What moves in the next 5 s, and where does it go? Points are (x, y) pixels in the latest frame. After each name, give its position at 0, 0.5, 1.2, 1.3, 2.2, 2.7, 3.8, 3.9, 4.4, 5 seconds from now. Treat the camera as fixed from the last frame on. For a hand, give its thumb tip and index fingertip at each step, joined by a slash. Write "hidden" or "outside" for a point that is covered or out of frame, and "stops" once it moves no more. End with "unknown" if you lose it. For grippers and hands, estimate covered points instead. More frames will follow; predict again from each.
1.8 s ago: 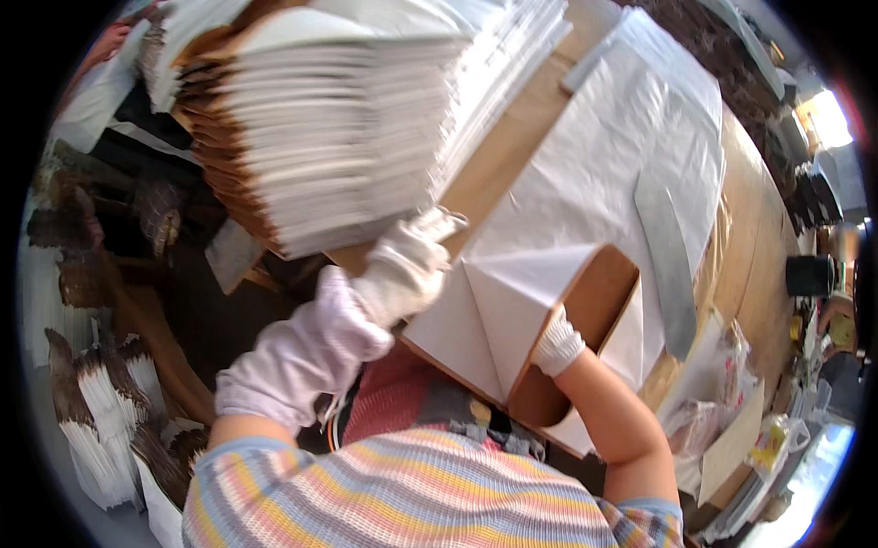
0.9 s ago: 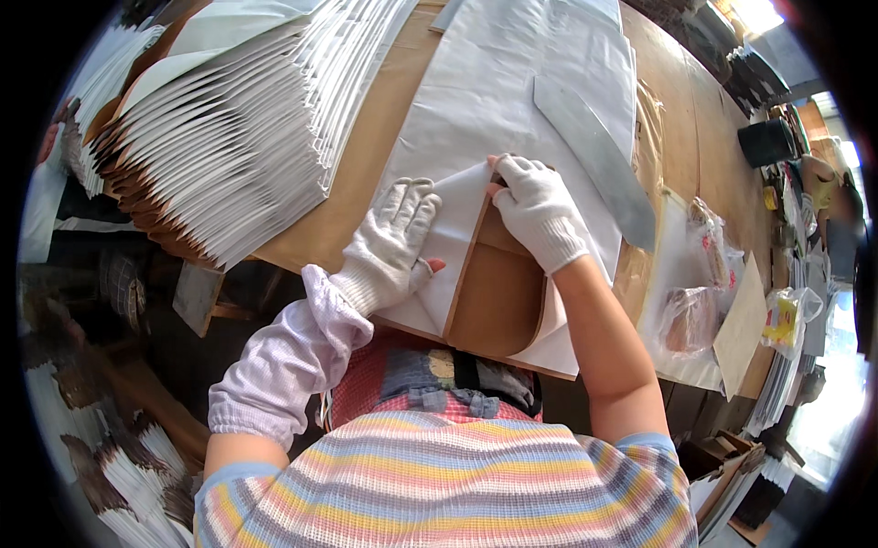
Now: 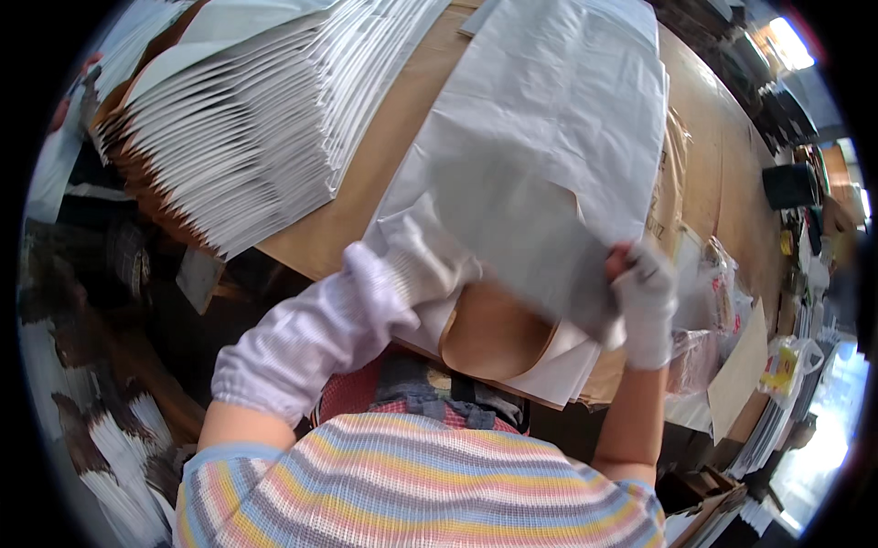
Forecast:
flat metal folding template: (524, 236) (482, 268) (488, 266) (492, 264) (491, 264) (523, 242) (571, 191) (586, 184) (617, 188) (617, 188)
white paper sack with brown lining: (535, 158) (521, 184) (519, 183) (520, 180) (526, 180) (541, 167) (537, 162) (535, 158) outside outside
left hand: (475, 268)/(479, 197) (422, 300)/(437, 257) (396, 289)/(417, 249) (397, 288)/(419, 249) (407, 291)/(436, 265) (450, 240)/(449, 185) (393, 218)/(387, 202) (392, 215)/(388, 205) outside (130, 114)/(131, 109)
right hand: (612, 263)/(612, 259) (560, 261)/(559, 252) (497, 288)/(511, 244) (482, 295)/(502, 241) (555, 307)/(543, 293) (553, 293)/(585, 273) (610, 240)/(630, 239) (621, 239)/(640, 232) (533, 141)/(536, 106) (419, 217)/(420, 186)

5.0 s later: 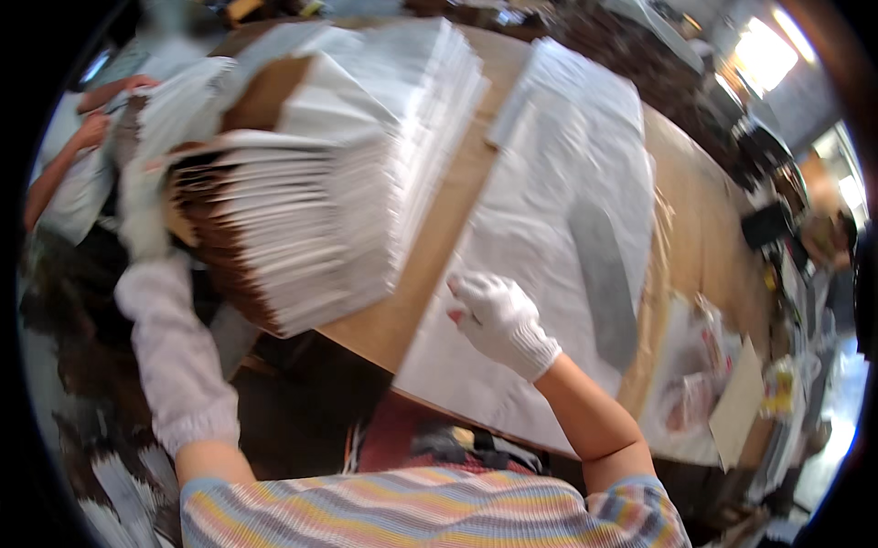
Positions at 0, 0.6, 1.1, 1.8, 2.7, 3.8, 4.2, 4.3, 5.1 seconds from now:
white paper sack with brown lining: (549, 247) (538, 282) (542, 275) (540, 247) (538, 249) (568, 268) (542, 288) stops
left hand: (164, 176)/(164, 171) (436, 318)/(453, 299) (419, 317)/(429, 314) (425, 278)/(408, 289) (444, 323)/(452, 257) (517, 274)/(536, 256) (502, 412)/(516, 391) (533, 408)/(554, 389) (545, 341)/(535, 309)
right hand: (460, 316)/(459, 289) (603, 370)/(608, 364) (602, 378)/(604, 373) (604, 359)/(617, 350) (569, 362)/(604, 318) (561, 437)/(571, 396) (644, 394)/(609, 355) (648, 387)/(611, 347) (557, 381)/(579, 343)

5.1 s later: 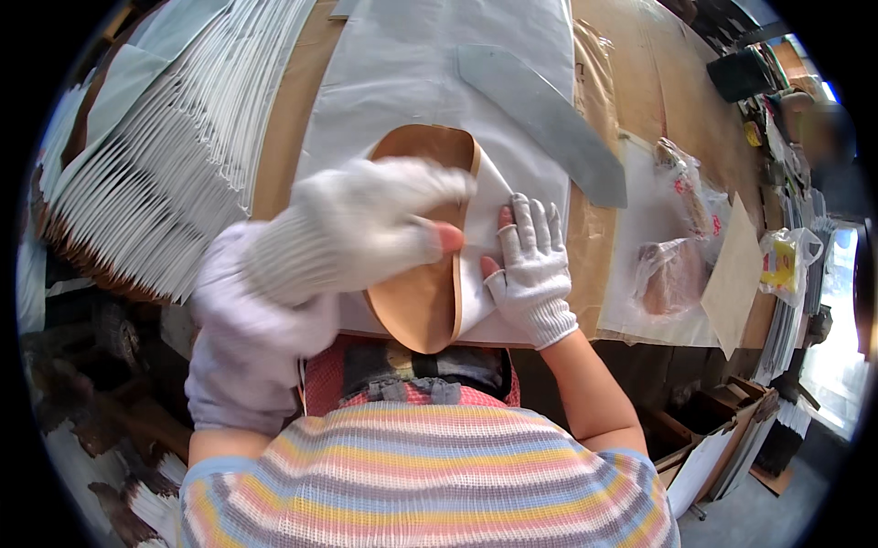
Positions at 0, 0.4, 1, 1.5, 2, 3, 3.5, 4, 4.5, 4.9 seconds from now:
flat metal folding template: (546, 119) (546, 119) (537, 99) (422, 240) (402, 239) (408, 243) (398, 222) (405, 228) (412, 233) (403, 231)
white paper sack with brown lining: (439, 144) (430, 148) (435, 141) (436, 144) (425, 137) (429, 152) (424, 128) (458, 87) (429, 84) (441, 77)
left hand: (422, 215)/(419, 178) (343, 250)/(331, 187) (395, 266)/(395, 183) (323, 271)/(274, 215) (348, 289)/(348, 242) (328, 298)/(348, 252) (349, 253)/(343, 248) (371, 192)/(370, 161) (393, 275)/(418, 224) (334, 221)/(320, 188)
right hand: (487, 262)/(505, 209) (456, 237)/(478, 179) (579, 143)/(603, 122) (502, 227)/(502, 219) (479, 212)/(483, 208) (444, 260)/(441, 228) (481, 276)/(497, 266) (472, 212)/(489, 181) (445, 285)/(436, 233) (482, 237)/(505, 213)

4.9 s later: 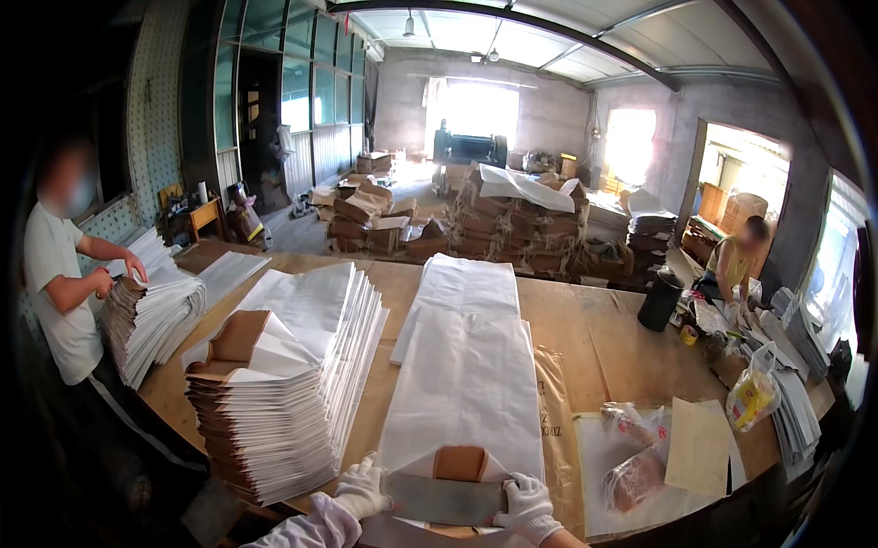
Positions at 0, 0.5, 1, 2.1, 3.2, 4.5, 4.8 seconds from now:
flat metal folding template: (444, 500) (526, 425) stops
white paper sack with brown lining: (464, 408) (457, 410) (458, 404) (312, 304) (287, 338) stops
white paper sack with brown lining: (454, 520) (454, 520) (454, 520) (454, 520) (455, 444) (450, 420) (452, 422)
left hand: (393, 494)/(384, 473) (369, 487)/(374, 485) (368, 489)/(363, 467) (218, 284)/(221, 286) (383, 491)/(386, 470) (375, 475)/(367, 483) (374, 475)/(366, 482)
right hand: (496, 504)/(510, 488) (482, 480)/(478, 460) (398, 487)/(398, 486) (383, 382)/(380, 364) (540, 500)/(555, 489) (542, 487)/(546, 488) (542, 486)/(548, 484)

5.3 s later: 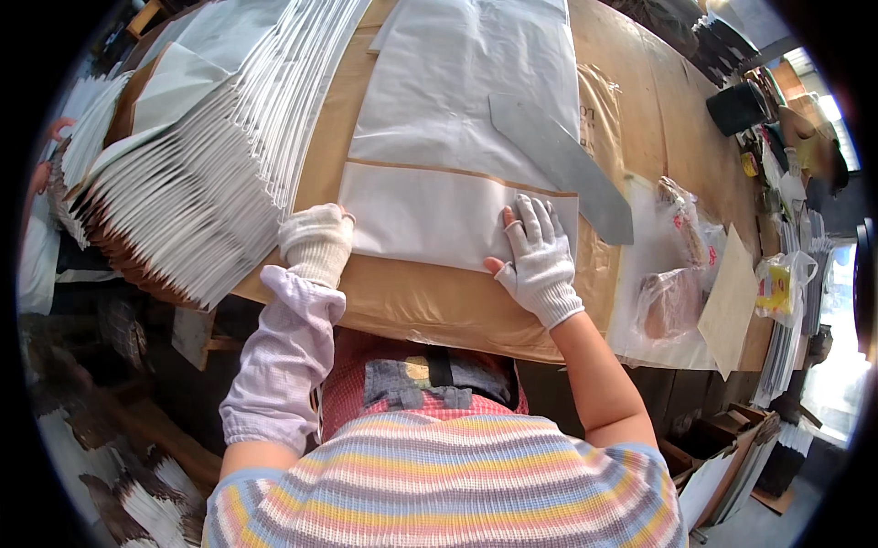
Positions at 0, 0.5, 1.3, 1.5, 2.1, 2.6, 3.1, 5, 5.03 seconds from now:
white paper sack with brown lining: (466, 144) (464, 149) (472, 145) (473, 149) (467, 151) (464, 152) (473, 135) (466, 194) (465, 195)
left hand: (346, 218)/(329, 222) (376, 252)/(370, 186) (355, 232)/(357, 185) (353, 230)/(356, 183) (363, 234)/(353, 184) (365, 244)/(355, 177) (407, 249)/(408, 173) (474, 219)/(475, 177) (474, 217)/(476, 175)
right hand: (491, 260)/(511, 212) (502, 263)/(532, 210) (567, 280)/(571, 277) (569, 280)/(572, 278) (563, 265)/(584, 242) (527, 266)/(558, 213) (516, 305)/(541, 262) (511, 284)/(528, 239) (511, 282)/(528, 238)

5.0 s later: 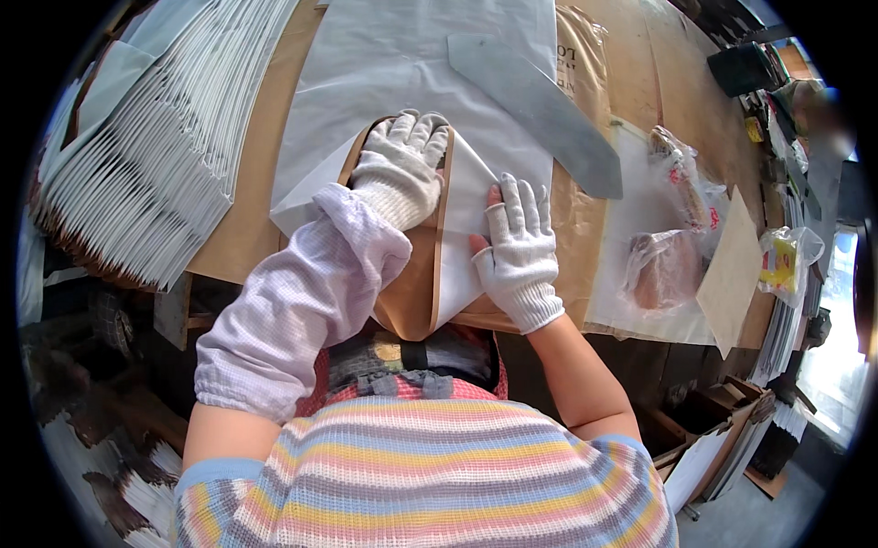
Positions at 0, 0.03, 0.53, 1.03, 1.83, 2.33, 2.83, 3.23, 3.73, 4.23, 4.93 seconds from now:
flat metal folding template: (539, 110) (539, 110) (539, 110) (539, 110) (414, 230) (389, 222) (378, 221) (399, 222) (391, 223) (416, 192) (401, 220)
white paper sack with brown lining: (425, 144) (424, 144) (413, 137) (415, 133) (416, 125) (414, 116) (414, 134) (422, 131) (416, 133) (427, 102) (417, 108)
left hand: (435, 170)/(437, 125) (435, 168)/(437, 123) (288, 229)/(307, 179) (353, 249)/(343, 182) (319, 250)/(267, 193) (338, 274)/(336, 229) (326, 274)/(328, 230) (316, 279)/(332, 235) (332, 275)/(339, 241) (349, 218)/(334, 169) (382, 265)/(411, 194)
right hand: (478, 241)/(496, 190) (478, 240)/(495, 189) (439, 214)/(460, 156) (447, 204)/(466, 153) (496, 213)/(494, 203) (478, 195)/(470, 184) (442, 221)/(439, 182) (410, 256)/(416, 197) (479, 255)/(457, 239) (475, 241)/(504, 201) (433, 273)/(424, 213)

